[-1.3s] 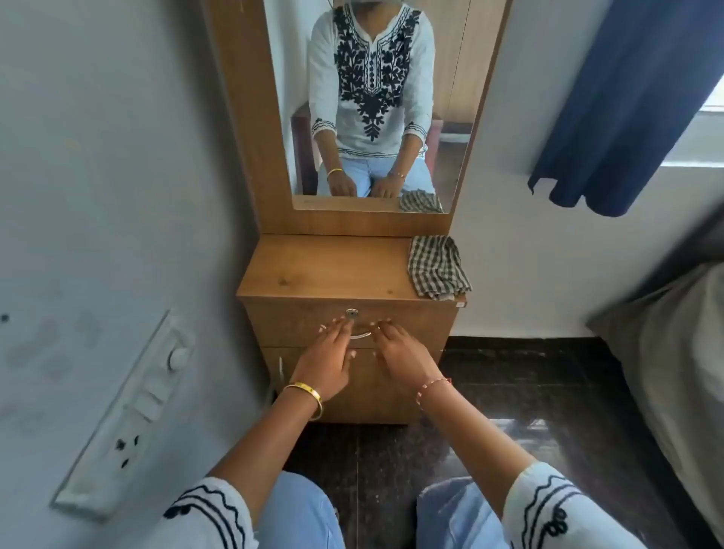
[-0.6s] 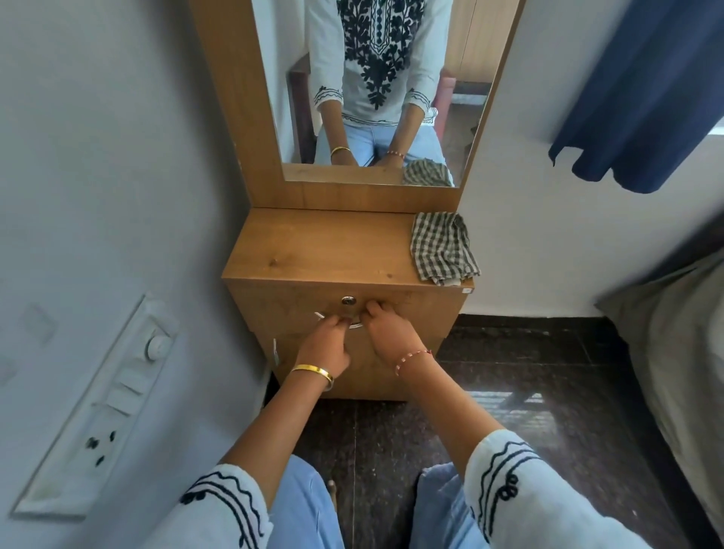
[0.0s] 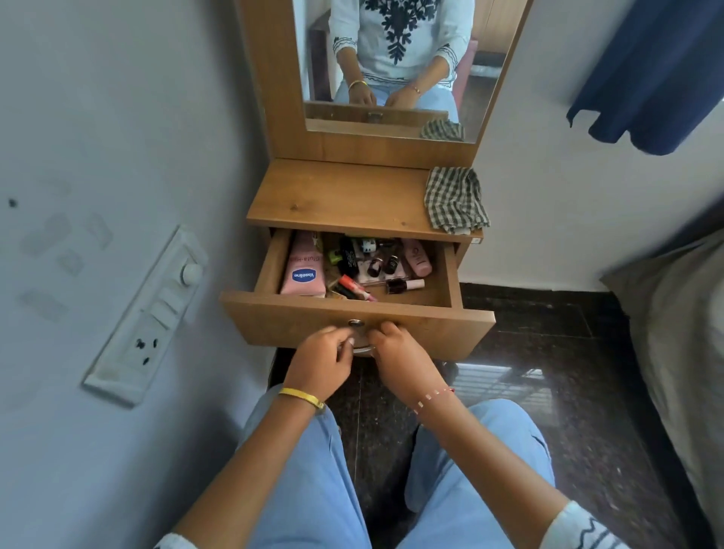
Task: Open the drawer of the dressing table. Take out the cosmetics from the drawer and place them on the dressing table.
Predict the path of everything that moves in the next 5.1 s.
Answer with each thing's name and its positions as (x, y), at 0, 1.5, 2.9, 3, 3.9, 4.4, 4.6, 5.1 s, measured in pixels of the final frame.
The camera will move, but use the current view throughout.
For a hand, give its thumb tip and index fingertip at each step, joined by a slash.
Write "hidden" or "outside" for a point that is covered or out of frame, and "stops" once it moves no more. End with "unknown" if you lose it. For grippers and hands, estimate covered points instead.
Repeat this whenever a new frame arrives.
wooden drawer with metal handle: (356, 308) (351, 374) stops
pink Vaseline lotion tube: (304, 265) (304, 265) (299, 291) (300, 291) (300, 288) (285, 221) (287, 213) (289, 187)
lime green cylindrical bottle: hidden (359, 265) (359, 265) (359, 265) (358, 271) (348, 204) (344, 193) (336, 185)
left hand: (350, 336)/(355, 331) (332, 321)/(317, 341) (297, 283)/(296, 284) (300, 285)/(296, 284) (296, 281)/(292, 272) (278, 212)/(277, 212) (280, 206)/(277, 210) (298, 216)/(291, 187)
right hand: (379, 346)/(367, 334) (366, 356)/(388, 368) (341, 280)/(340, 290) (359, 269)/(363, 265) (358, 272)/(376, 269) (344, 188)/(360, 169) (340, 180)/(351, 162) (328, 194)/(342, 174)

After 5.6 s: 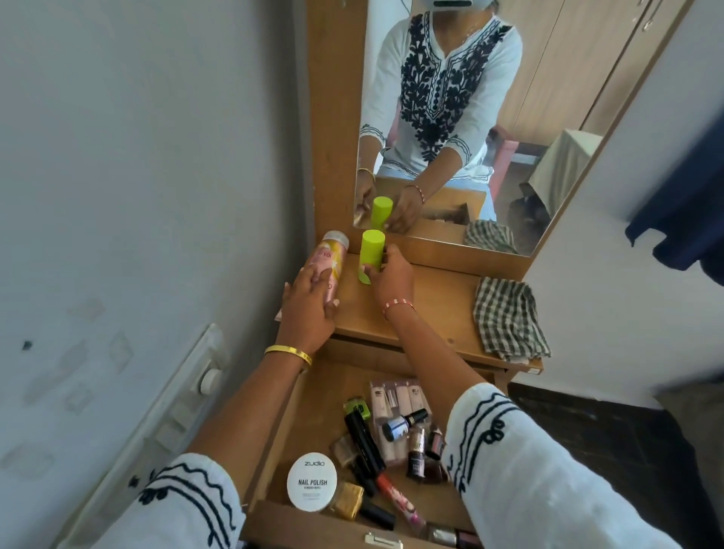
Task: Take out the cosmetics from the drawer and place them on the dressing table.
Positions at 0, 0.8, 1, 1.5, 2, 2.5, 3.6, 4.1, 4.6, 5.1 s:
round white nail polish wipes tub: (312, 481) (312, 481) (312, 481) (312, 481) (313, 476) (344, 431) (348, 405) (369, 327) (374, 303) (369, 307)
small pink bottle: (463, 434) (463, 434) (463, 434) (463, 434) (463, 434) (463, 434) (455, 419) (411, 331) (403, 307) (404, 308)
left hand: (331, 294)/(324, 264) (314, 306)/(312, 271) (329, 346)/(334, 319) (312, 405)/(330, 394) (302, 398)/(317, 386) (327, 398)/(337, 396) (341, 404)/(334, 395) (364, 324)/(351, 305) (370, 302)/(353, 285) (369, 327)/(376, 299)
right hand: (364, 269)/(376, 255) (383, 283)/(392, 266) (386, 324)/(378, 317) (340, 443)/(338, 437) (316, 482)/(324, 446) (351, 429)/(366, 413) (455, 405)/(459, 402) (398, 333)/(421, 308) (405, 300)/(414, 294) (407, 324)/(405, 306)

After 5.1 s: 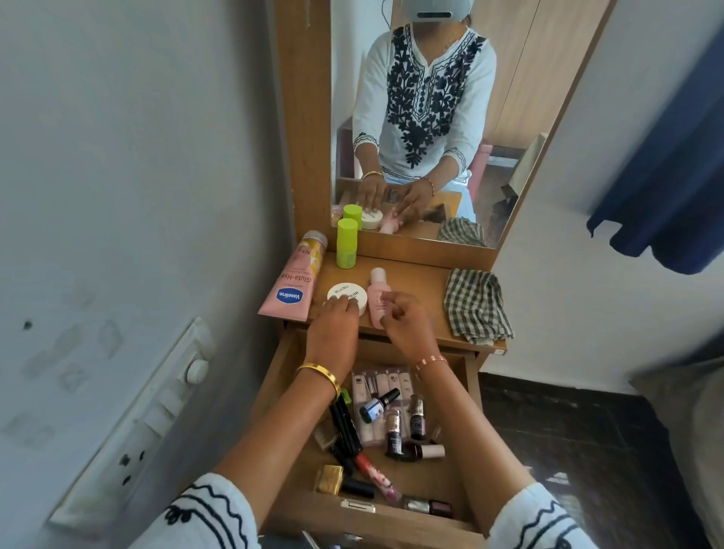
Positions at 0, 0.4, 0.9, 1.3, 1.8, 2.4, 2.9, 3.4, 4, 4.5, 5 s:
round white nail polish wipes tub: (346, 299) (340, 279) stops
small pink bottle: (379, 299) (371, 279) (369, 271) stops
black nail polish bottle with pale blue label: (377, 406) (377, 406) (377, 406) (377, 406) (372, 406) (368, 403) (357, 396) (352, 396) (336, 308) (332, 286) (331, 288)
nail polish bottle with shiny silver cap: (394, 434) (394, 434) (394, 434) (394, 434) (394, 434) (394, 434) (394, 434) (385, 460) (365, 309) (347, 287) (347, 286)
left hand: (346, 317)/(352, 291) (341, 300)/(343, 272) (351, 313)/(355, 284) (339, 376)/(346, 350) (343, 403)/(350, 381) (368, 411)/(367, 377) (362, 403)/(355, 377) (357, 406)/(354, 382) (344, 318)/(335, 296) (330, 285)/(328, 266) (328, 321)/(327, 297)
right hand: (382, 313)/(380, 297) (378, 293)/(378, 272) (378, 300)/(387, 269) (398, 358)/(392, 346) (387, 404)/(380, 394) (374, 394)/(385, 407) (400, 419)/(399, 424) (390, 452)/(384, 439) (358, 310)/(367, 297) (351, 291)/(348, 268) (360, 307)/(361, 296)

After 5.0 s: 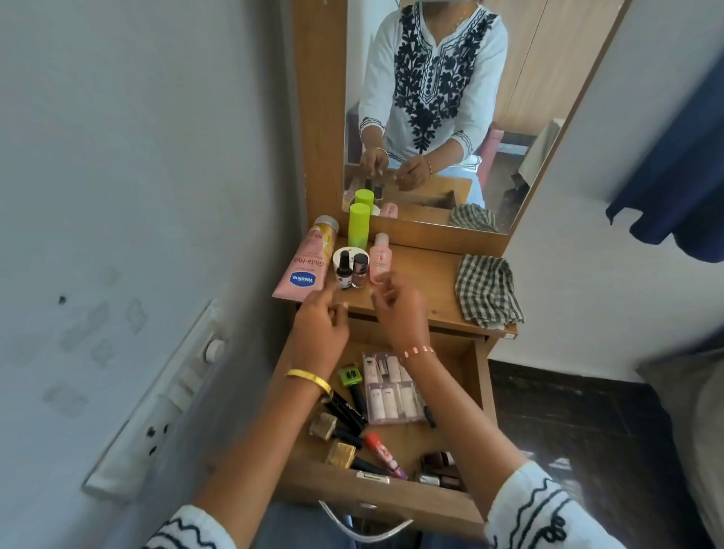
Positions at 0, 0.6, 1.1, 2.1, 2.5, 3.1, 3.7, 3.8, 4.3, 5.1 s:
black makeup stick: (345, 412) (338, 421) (339, 381) (326, 378) (361, 326) (399, 277) (413, 265) (415, 257) (409, 232) (406, 231)
green nail polish with black cap: (353, 381) (353, 381) (355, 388) (359, 387) (394, 321) (419, 281) (422, 269) (423, 264) (418, 245) (418, 242)
left hand: (341, 304)/(340, 281) (324, 373)/(334, 366) (344, 364)/(337, 368) (331, 363)/(318, 349) (370, 322)/(360, 298) (399, 286)/(393, 255) (403, 279)/(405, 264) (401, 267)/(402, 257) (402, 234)/(400, 235) (401, 243)/(399, 236)
right hand: (373, 291)/(373, 280) (349, 424)/(358, 409) (353, 395)/(358, 395) (366, 389)/(370, 392) (401, 305)/(407, 304) (419, 272)/(422, 263) (422, 268)/(421, 258) (424, 263)/(421, 255) (422, 244)/(424, 241) (428, 244)/(432, 237)

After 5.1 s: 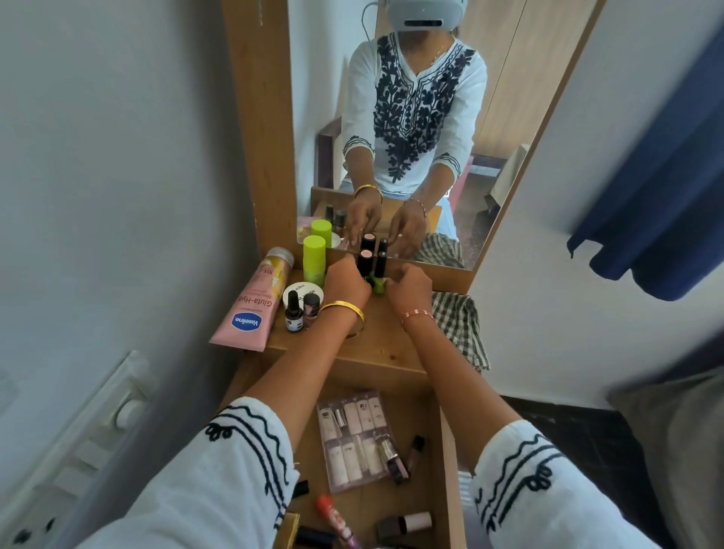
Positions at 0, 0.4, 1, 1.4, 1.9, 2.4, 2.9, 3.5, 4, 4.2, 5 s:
nail polish bottle with shiny silver cap: (393, 460) (393, 460) (365, 458) (345, 458) (258, 424) (252, 427) (311, 356) (362, 319) (370, 300) (374, 293) (373, 303)
square beige nail polish with black cap: (300, 489) (300, 489) (294, 490) (290, 490) (285, 491) (280, 488) (369, 355) (390, 317) (386, 294) (386, 289) (386, 296)
left hand: (360, 279)/(358, 271) (352, 307)/(362, 281) (331, 442)/(342, 417) (350, 470)/(356, 432) (272, 431)/(261, 419) (274, 435)/(257, 408) (327, 370)/(318, 342) (364, 328)/(364, 310) (361, 313)/(363, 291) (365, 304)/(368, 287) (355, 352)/(353, 326)
right hand: (389, 280)/(394, 271) (380, 320)/(376, 310) (373, 459)/(385, 427) (357, 445)/(354, 450) (284, 500)/(277, 481) (284, 482)/(288, 470) (370, 341)/(372, 337) (386, 314)/(393, 300) (385, 293)/(386, 291) (386, 290)/(388, 287) (390, 332)/(387, 327)

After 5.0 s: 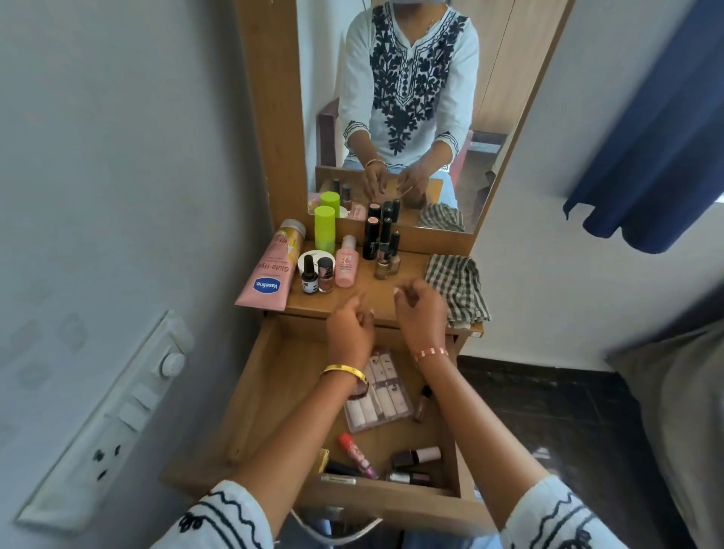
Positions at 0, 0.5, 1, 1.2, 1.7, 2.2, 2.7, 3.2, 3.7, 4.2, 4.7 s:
clear box of press-on nails: (377, 393) (371, 390) (367, 386) (370, 379) (372, 351) (384, 316) (387, 305) stops
slim nude lip gloss with black cap: (422, 402) (422, 402) (422, 402) (422, 402) (422, 402) (422, 402) (422, 402) (422, 402) (422, 402) (399, 402) (373, 402)
left hand: (367, 308)/(364, 285) (347, 385)/(355, 387) (344, 373)/(335, 362) (344, 379)/(334, 363) (339, 350)/(331, 327) (377, 346)/(354, 302) (377, 331)/(366, 294) (374, 325)/(368, 292) (366, 325)/(360, 293) (355, 380)/(363, 364) (356, 389)/(358, 388)
right hand: (398, 289)/(395, 284) (387, 392)/(391, 380) (385, 377)/(394, 376) (385, 371)/(393, 364) (391, 351)/(399, 333) (402, 316)/(415, 309) (394, 321)/(406, 309) (395, 314)/(405, 303) (403, 318)/(405, 300) (421, 392)/(416, 382) (377, 401)/(376, 390)

